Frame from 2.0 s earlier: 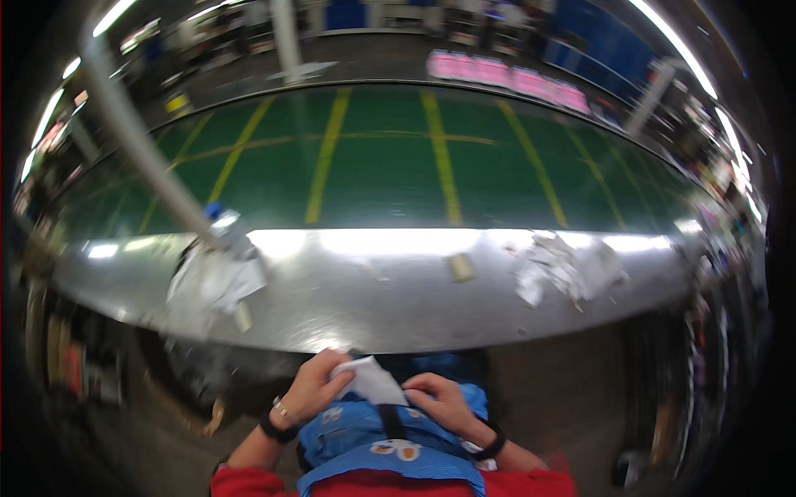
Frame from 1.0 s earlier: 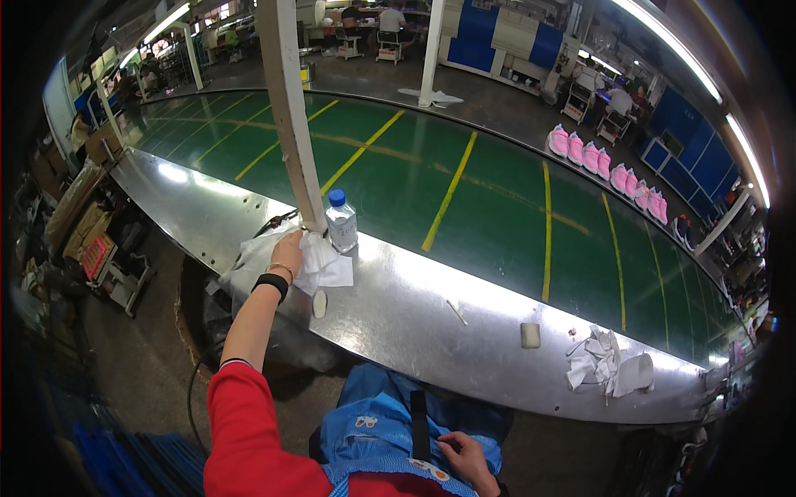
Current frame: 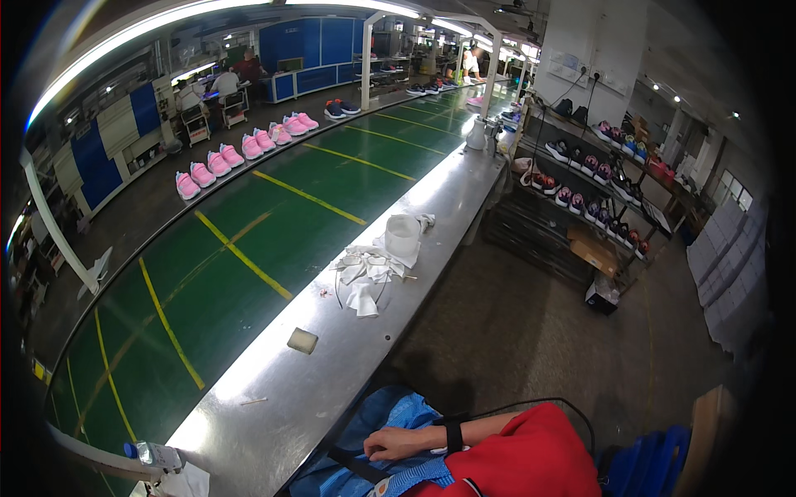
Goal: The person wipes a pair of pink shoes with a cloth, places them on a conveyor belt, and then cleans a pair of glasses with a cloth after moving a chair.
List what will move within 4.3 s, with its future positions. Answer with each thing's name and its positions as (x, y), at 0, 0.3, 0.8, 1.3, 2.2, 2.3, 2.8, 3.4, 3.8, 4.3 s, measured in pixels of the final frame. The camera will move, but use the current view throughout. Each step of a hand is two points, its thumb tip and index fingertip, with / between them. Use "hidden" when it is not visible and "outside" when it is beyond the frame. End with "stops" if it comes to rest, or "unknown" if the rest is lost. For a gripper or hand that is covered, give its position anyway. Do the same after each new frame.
left hand: (157, 494)/(150, 495) (152, 490)/(148, 492) (159, 488)/(150, 482) outside/(153, 492) (338, 484)/(337, 490) (335, 484)/(335, 490) (349, 482)/(348, 486) (349, 479)/(350, 485) (351, 480)/(351, 482) (345, 486)/(345, 492)
right hand: (373, 460)/(372, 455) (374, 460)/(372, 456) (374, 464)/(373, 459) (374, 443)/(376, 439) (376, 417)/(384, 417) (374, 421)/(382, 421) (341, 422)/(347, 427) (470, 456)/(420, 487) (415, 455)/(389, 453) (300, 441)/(287, 426)

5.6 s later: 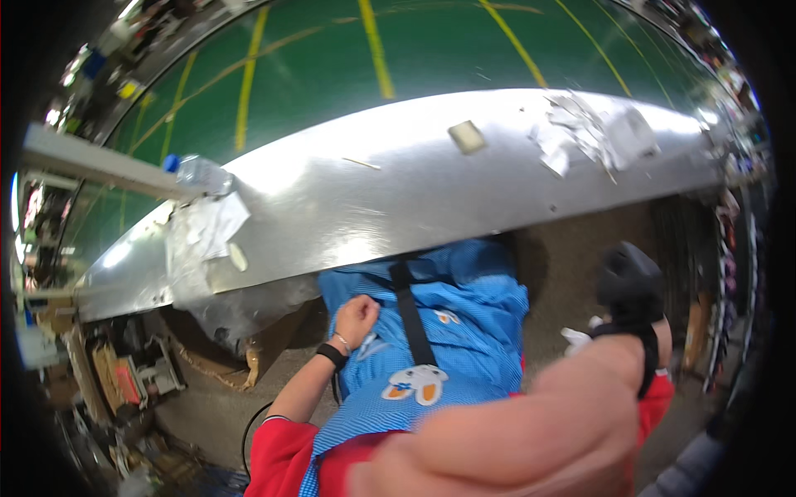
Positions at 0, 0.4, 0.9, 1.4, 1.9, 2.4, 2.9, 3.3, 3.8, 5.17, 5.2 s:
left hand: (376, 305)/(371, 310) (379, 306)/(373, 311) (390, 304)/(384, 309) (390, 302)/(384, 306) (393, 297)/(387, 303) stops
right hand: (425, 489)/outside outside/(426, 489) (447, 318)/(455, 311) (471, 284)/(487, 303) (475, 274)/(491, 295) stops

